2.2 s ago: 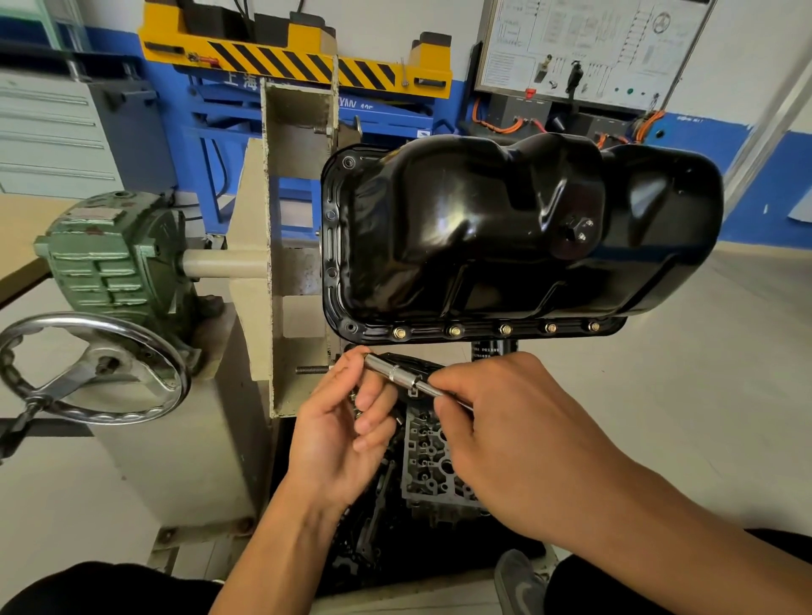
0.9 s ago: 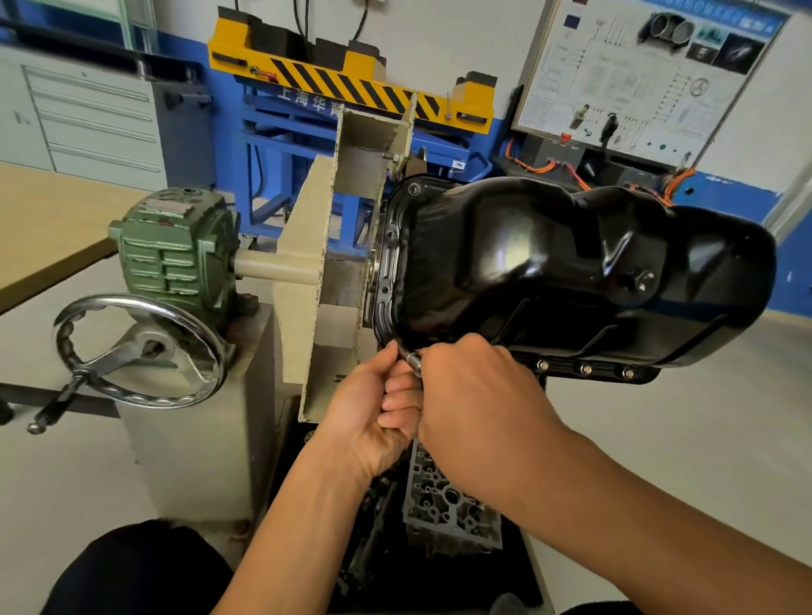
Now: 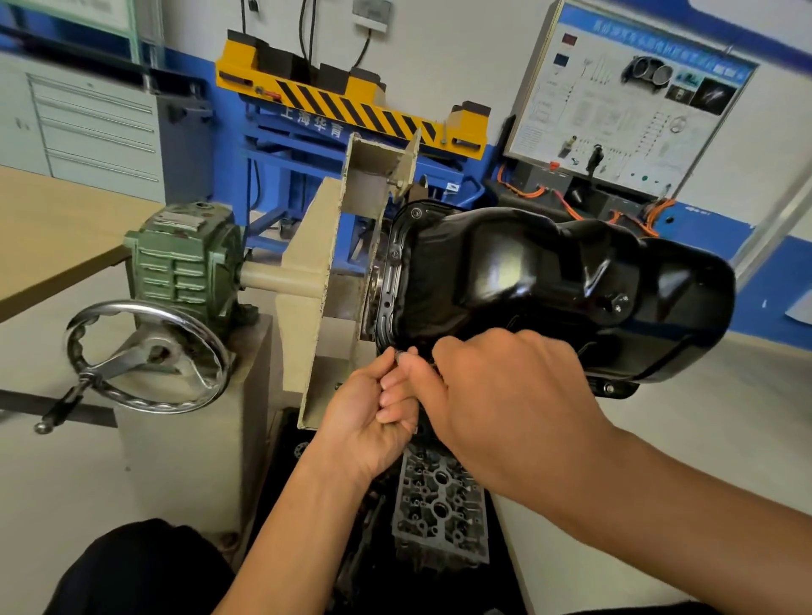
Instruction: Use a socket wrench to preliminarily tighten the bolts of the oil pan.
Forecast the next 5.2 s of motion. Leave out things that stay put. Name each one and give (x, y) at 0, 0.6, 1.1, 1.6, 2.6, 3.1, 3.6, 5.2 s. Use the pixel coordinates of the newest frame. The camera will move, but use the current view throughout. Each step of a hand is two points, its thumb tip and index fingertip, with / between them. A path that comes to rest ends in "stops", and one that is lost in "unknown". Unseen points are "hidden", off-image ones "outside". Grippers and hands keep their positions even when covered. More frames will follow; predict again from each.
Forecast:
chrome socket wrench with extension: hidden hidden (395, 353) (428, 390) (461, 469) (478, 447) (426, 493) (341, 574)
left hand: (397, 352)/(408, 362) (393, 351)/(398, 353) (395, 347)/(404, 354) (406, 357)/(418, 386) (407, 416)/(432, 431) (416, 428)/(431, 418) (397, 420)/(417, 457) (286, 611)/(277, 614)
right hand: (433, 422)/(460, 398) (415, 383)/(418, 368) (413, 402)/(395, 384) (402, 398)/(445, 410) (477, 477)/(456, 471) (496, 459)/(487, 449) (432, 511)/(421, 505) (324, 582)/(321, 587)

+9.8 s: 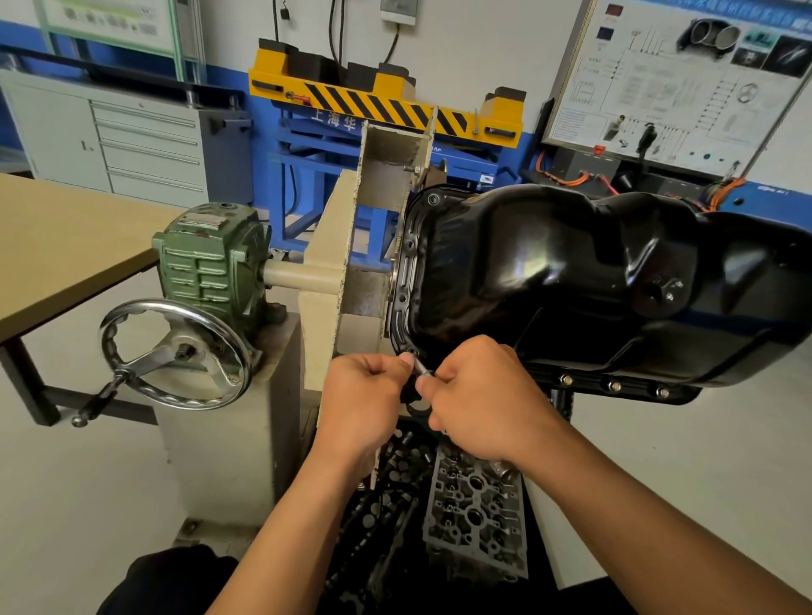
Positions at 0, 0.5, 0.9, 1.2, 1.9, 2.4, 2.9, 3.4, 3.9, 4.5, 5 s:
chrome socket wrench with extension: (424, 373) (438, 412) (440, 370) (444, 352) (437, 351) (424, 354) (440, 355) (425, 355) (429, 353) (407, 358) (425, 353)
handful of spare bolts: hidden hidden (361, 363) (372, 384) hidden hidden hidden hidden hidden hidden hidden
left hand: (406, 353)/(402, 394) (410, 337)/(410, 370) (397, 345)/(409, 338) (412, 361)/(419, 331) (424, 354)/(429, 338) (425, 359)/(412, 351) (418, 356)/(419, 353) (423, 358)/(411, 354) (418, 355)/(402, 360) (408, 360)/(405, 368) (419, 354)/(413, 346)
right hand: (417, 370)/(445, 407) (407, 365)/(404, 386) (416, 347)/(396, 352) (416, 344)/(411, 341) (456, 381)/(456, 365) (446, 374)/(443, 364) (422, 381)/(455, 358) (425, 344)/(485, 359) (473, 391)/(484, 382) (453, 368)/(488, 379) (475, 392)/(487, 388)

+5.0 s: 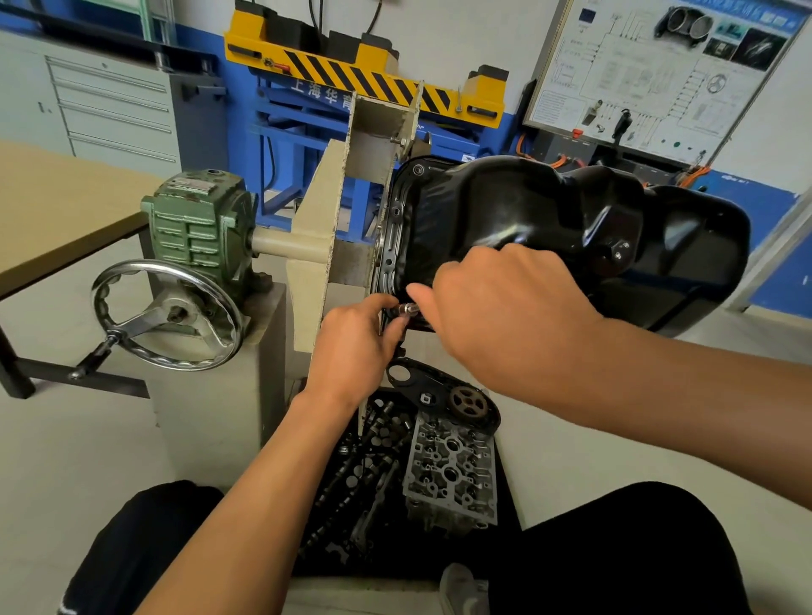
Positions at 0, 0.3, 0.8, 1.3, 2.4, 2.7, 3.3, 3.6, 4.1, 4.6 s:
chrome socket wrench with extension: (410, 308) (436, 304) (564, 317) (690, 443) (768, 404) (777, 410) (753, 425) (761, 421) (716, 438) (710, 397)
small brass-colored bolt: hidden hidden hidden hidden hidden hidden (645, 392) (655, 388) (652, 370) (649, 353)
left hand: (403, 313)/(397, 307) (402, 311)/(398, 299) (391, 308)/(395, 307) (552, 404)/(571, 409) (673, 368)/(679, 377) (674, 362)/(671, 394) (636, 364)/(703, 392) (652, 358)/(713, 383) (661, 353)/(690, 392) (647, 350)/(678, 357)
right hand: (453, 339)/(463, 327) (440, 260)/(493, 287) (609, 257)/(640, 317) (779, 422)/(764, 467) outside outside outside outside (739, 459)/(735, 456) (738, 404)/(724, 406)

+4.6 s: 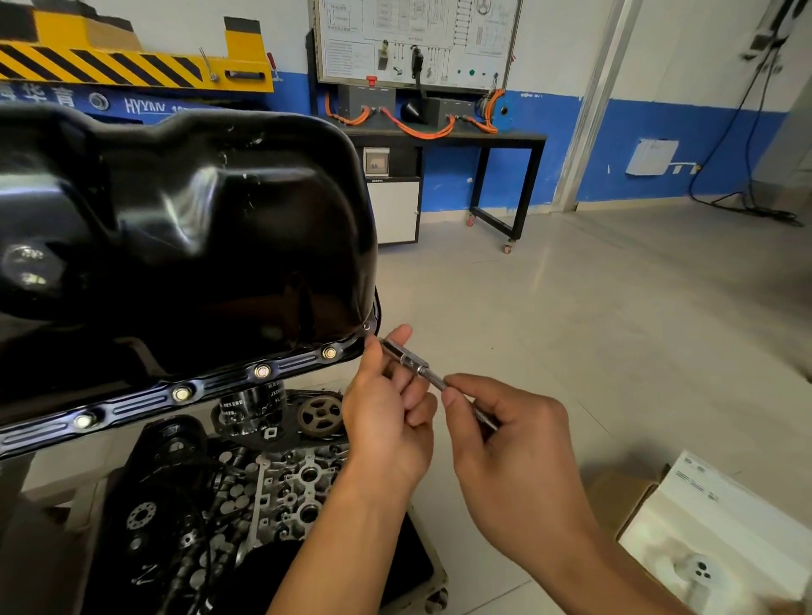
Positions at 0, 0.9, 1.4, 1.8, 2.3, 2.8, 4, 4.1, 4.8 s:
chrome socket wrench with extension: (438, 382) (417, 338) (394, 325) (384, 328) (407, 327) (404, 321) (386, 329) (384, 331) (402, 334)
left hand: (376, 337)/(413, 332) (372, 327)/(391, 332) (369, 326)/(365, 354) (370, 327)/(365, 353) (380, 330)/(396, 327) (378, 329)/(380, 344) (384, 333)/(379, 377) (382, 330)/(381, 376) (386, 318)/(391, 356)
right hand: (449, 392)/(431, 405) (416, 329)/(422, 358) (409, 322)/(427, 329) (402, 324)/(406, 311) (421, 333)/(422, 329) (392, 312)/(441, 332) (409, 311)/(442, 344) (403, 314)/(440, 348) (402, 349)/(441, 359)

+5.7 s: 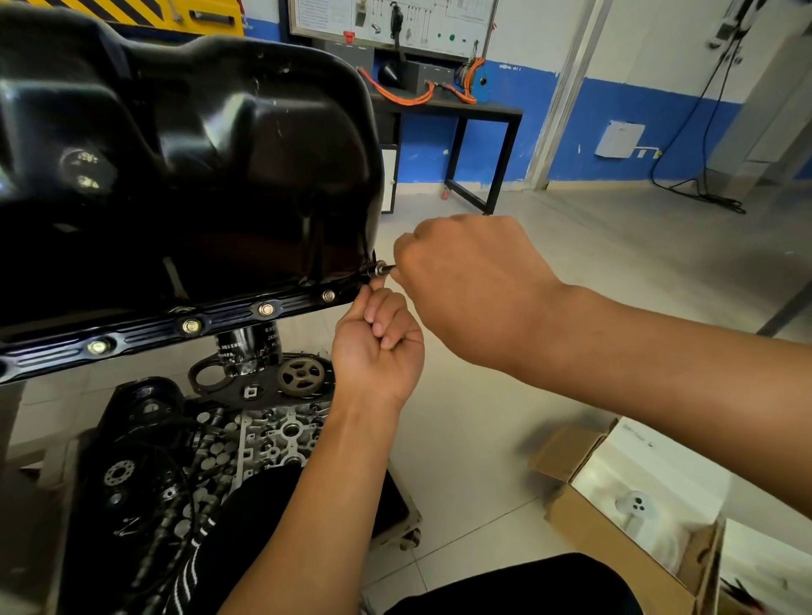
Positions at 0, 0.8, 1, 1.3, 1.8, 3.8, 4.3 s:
chrome socket wrench with extension: (387, 268) (383, 272) (384, 271) (376, 270) (381, 266) (373, 265) (362, 269)
handful of spare bolts: hidden (398, 327) (396, 325) (388, 320) (380, 319) (373, 322) hidden
left hand: (376, 284)/(376, 302) (376, 276)/(368, 305) (372, 272)/(367, 302) (369, 277)/(356, 304) (364, 278)/(350, 300) (356, 290)/(346, 306) unknown
right hand: (408, 257)/(419, 276) (411, 267)/(419, 274) (414, 266)/(405, 264) (413, 256)/(386, 258) (410, 250)/(393, 252) (387, 244)/(426, 265) (406, 259)/(384, 265)

